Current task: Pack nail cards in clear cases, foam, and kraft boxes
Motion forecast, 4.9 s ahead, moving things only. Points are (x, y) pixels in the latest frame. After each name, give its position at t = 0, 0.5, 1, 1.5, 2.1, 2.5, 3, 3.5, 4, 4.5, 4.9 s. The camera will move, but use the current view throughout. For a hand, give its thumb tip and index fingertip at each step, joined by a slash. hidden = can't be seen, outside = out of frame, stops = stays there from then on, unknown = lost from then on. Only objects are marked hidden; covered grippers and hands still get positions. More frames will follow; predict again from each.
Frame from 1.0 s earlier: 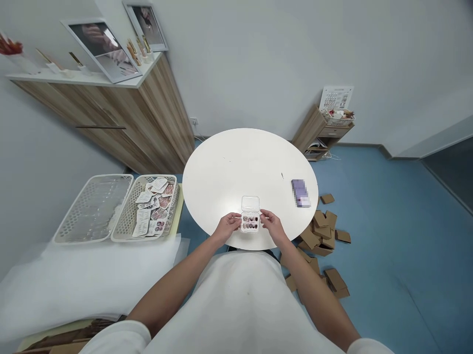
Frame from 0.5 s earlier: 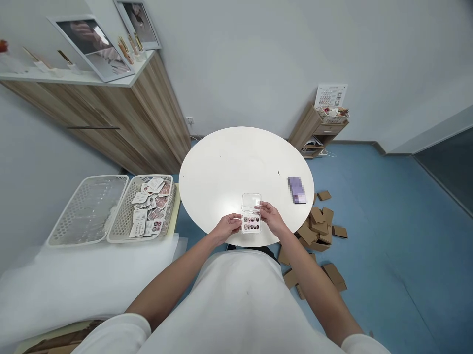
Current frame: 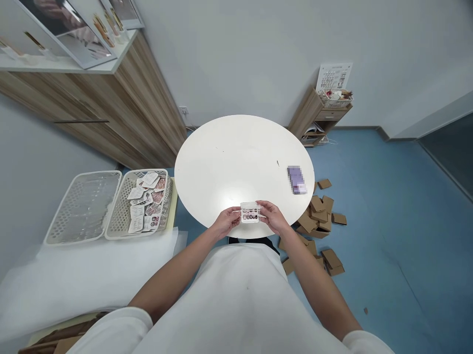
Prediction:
clear plastic case with nail card: (250, 213) (256, 207) (271, 203) (274, 198) (273, 196) (271, 193) (253, 192) (207, 188) (191, 182) stops
left hand: (242, 214)/(242, 210) (248, 208)/(247, 205) (263, 203)/(261, 201) (273, 203)/(270, 203) (270, 200)/(267, 198) (268, 202)/(262, 195) (253, 201)/(243, 192) (204, 199)/(199, 191) (191, 195)/(189, 187) (191, 194)/(188, 186) (191, 199)/(184, 191)
right hand: (262, 209)/(259, 205) (271, 205)/(267, 200) (279, 203)/(276, 198) (281, 200)/(278, 195) (278, 197)/(277, 192) (277, 195)/(275, 191) (259, 201)/(258, 188) (215, 198)/(215, 184) (201, 194)/(198, 184) (201, 194)/(198, 183) (200, 198)/(200, 186)

